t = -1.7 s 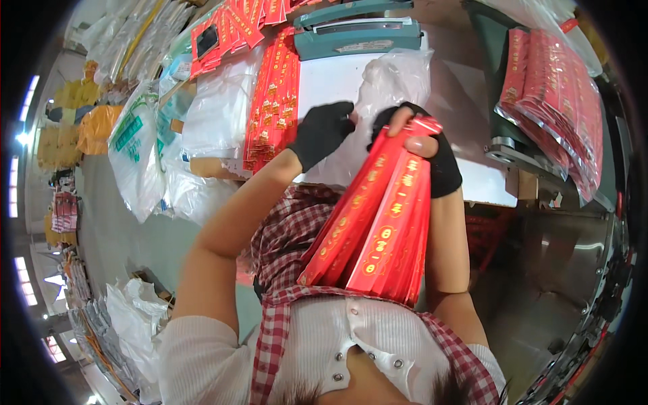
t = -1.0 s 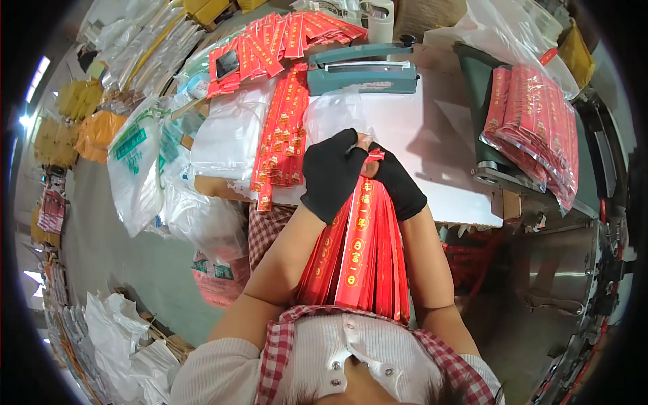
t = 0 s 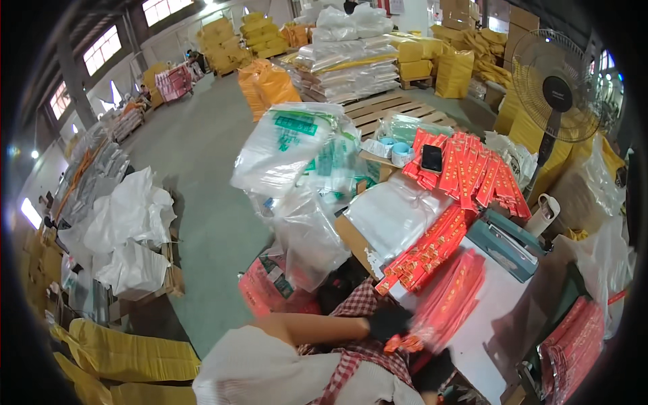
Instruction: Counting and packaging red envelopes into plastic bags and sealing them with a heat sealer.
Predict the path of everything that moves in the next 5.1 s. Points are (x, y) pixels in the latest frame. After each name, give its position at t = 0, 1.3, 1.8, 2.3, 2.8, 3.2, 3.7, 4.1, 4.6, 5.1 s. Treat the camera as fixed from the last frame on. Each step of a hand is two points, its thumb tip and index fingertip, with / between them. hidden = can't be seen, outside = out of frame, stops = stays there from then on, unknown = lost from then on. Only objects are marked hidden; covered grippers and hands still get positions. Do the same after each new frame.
bundle of long red envelopes: (446, 302) (432, 298) (440, 301) (472, 296) (462, 288) (467, 286) (463, 329) (476, 336) (465, 333) (432, 329)
clear plastic bag: (449, 296) (434, 295) (449, 287) (478, 289) (466, 282) (471, 280) (469, 320) (489, 320) (474, 324) (438, 323)
left hand: (404, 326)/(409, 315) (417, 299)/(440, 281) (448, 288)/(454, 275) (485, 274)/(485, 271) (456, 271)/(453, 273) (444, 287)/(440, 280) (438, 305)/(449, 308) (486, 266)/(492, 265) (470, 320)/(477, 317) (438, 317)/(444, 319)
right hand: (449, 350)/(450, 343) (454, 311)/(459, 305) (492, 235)/(498, 236) (542, 214)/(550, 208) (524, 262)/(539, 254) (503, 269)/(522, 270) (453, 360)/(475, 338) (460, 388)/(486, 363) (456, 363)/(467, 348) (493, 308)/(477, 300)

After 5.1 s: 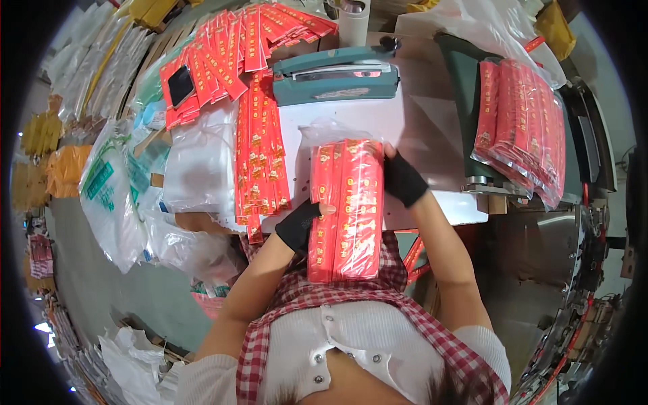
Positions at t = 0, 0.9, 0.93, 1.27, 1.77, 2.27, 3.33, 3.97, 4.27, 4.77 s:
bundle of long red envelopes: (346, 210) (361, 185) (366, 184) (349, 155) (343, 155) (345, 151) (559, 128) hidden hidden hidden
clear plastic bag: (345, 199) (361, 165) (368, 165) (348, 146) (343, 148) (344, 143) (559, 128) hidden hidden hidden
wrapped stack of red envelopes: hidden hidden hidden hidden hidden hidden hidden (274, 283) (277, 282) (310, 269)
left hand: (332, 207)/(344, 196) (345, 156)/(356, 143) (351, 152)/(361, 141) (329, 118)/(337, 117) (292, 156)/(299, 155) (315, 153)/(315, 152) (209, 235)/(210, 231) (287, 287)/(286, 289) (281, 282)/(274, 278) (310, 261)/(302, 275)
right hand: (385, 148)/(361, 150) (382, 33)/(391, 26) (374, 29)/(380, 19) (389, 57)/(394, 46) (379, 74)/(391, 55) (359, 143)/(371, 129) (562, 195)/(558, 186) (361, 222)/(347, 214) (306, 234)/(294, 223) (325, 120)/(333, 117)

